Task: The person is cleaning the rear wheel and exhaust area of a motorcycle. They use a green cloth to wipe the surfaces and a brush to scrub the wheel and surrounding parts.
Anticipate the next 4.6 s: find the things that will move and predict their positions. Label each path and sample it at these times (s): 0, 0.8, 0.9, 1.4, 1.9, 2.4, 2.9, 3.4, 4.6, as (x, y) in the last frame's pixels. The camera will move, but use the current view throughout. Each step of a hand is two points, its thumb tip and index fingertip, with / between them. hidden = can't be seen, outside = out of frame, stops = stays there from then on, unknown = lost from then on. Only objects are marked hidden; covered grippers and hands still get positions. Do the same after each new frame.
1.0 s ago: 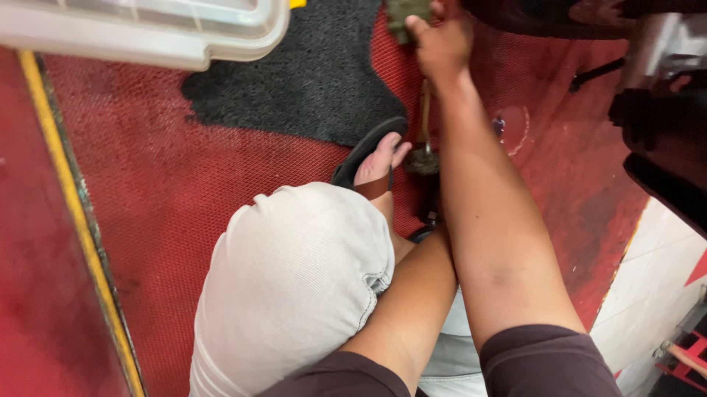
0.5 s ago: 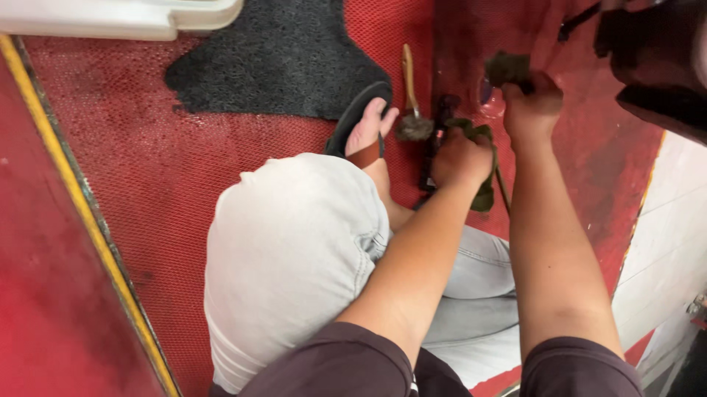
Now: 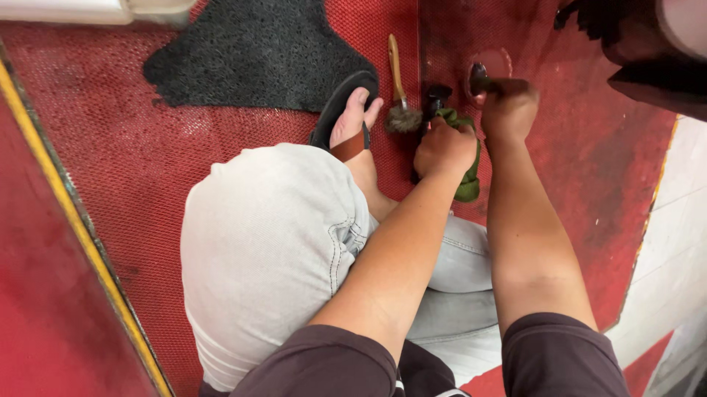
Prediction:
green cloth: (465, 154) (465, 155) (464, 150) (463, 148) (456, 116) (451, 122) (452, 120) stops
green scouring pad: (497, 86) (587, 71) (583, 67) (604, 89) (639, 71) (623, 70) (611, 69) (602, 69) hidden
left hand: (471, 107)/(437, 111) (474, 100)/(441, 103) (469, 97)/(438, 98) (465, 99)/(439, 102) (470, 89)/(440, 100) (465, 89)/(439, 102) (467, 95)/(438, 101) (461, 97)/(435, 99) (465, 88)/(440, 96)
right hand: (497, 69)/(482, 61) (606, 47)/(610, 31) (609, 57)/(609, 32) (618, 91)/(619, 67) (620, 53)/(594, 47) (625, 56)/(618, 34) (640, 70)/(644, 49) (606, 40)/(599, 45) (613, 85)/(619, 50)

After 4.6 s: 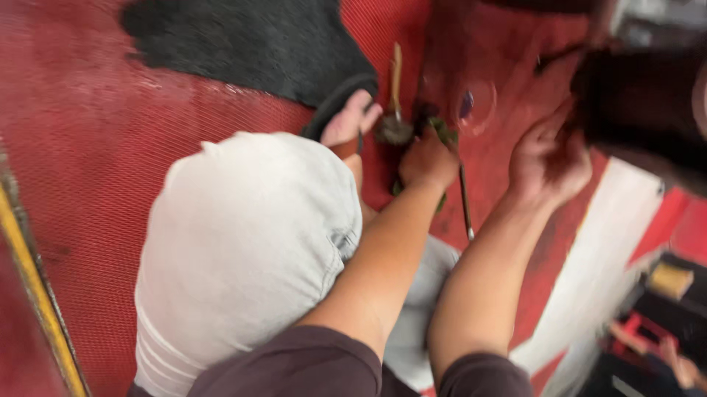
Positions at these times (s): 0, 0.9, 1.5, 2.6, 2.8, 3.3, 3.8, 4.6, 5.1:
green cloth: (441, 136) (444, 134) (445, 133) (448, 129) (449, 134) (482, 132) (533, 38) (558, 90) (544, 145)
green scouring pad: hidden hidden (535, 95) (568, 115) (568, 115) (607, 108) (574, 112) (558, 218) (549, 212)
left hand: (461, 112)/(433, 113) (462, 114)/(434, 114) (463, 117)/(436, 110) (469, 111)/(440, 112) (463, 123)/(440, 121) (489, 98)/(463, 91) (527, 1)/outside (573, 128)/(560, 91) (536, 77)/(540, 72)
right hand: (578, 135)/(588, 105) (596, 94)/(589, 83) (550, 91)/(551, 66) (594, 111)/(592, 95) (590, 109)/(593, 93) (596, 115)/(579, 103) (537, 173)/(534, 154) (548, 235)/(551, 217) (539, 229)/(537, 213)

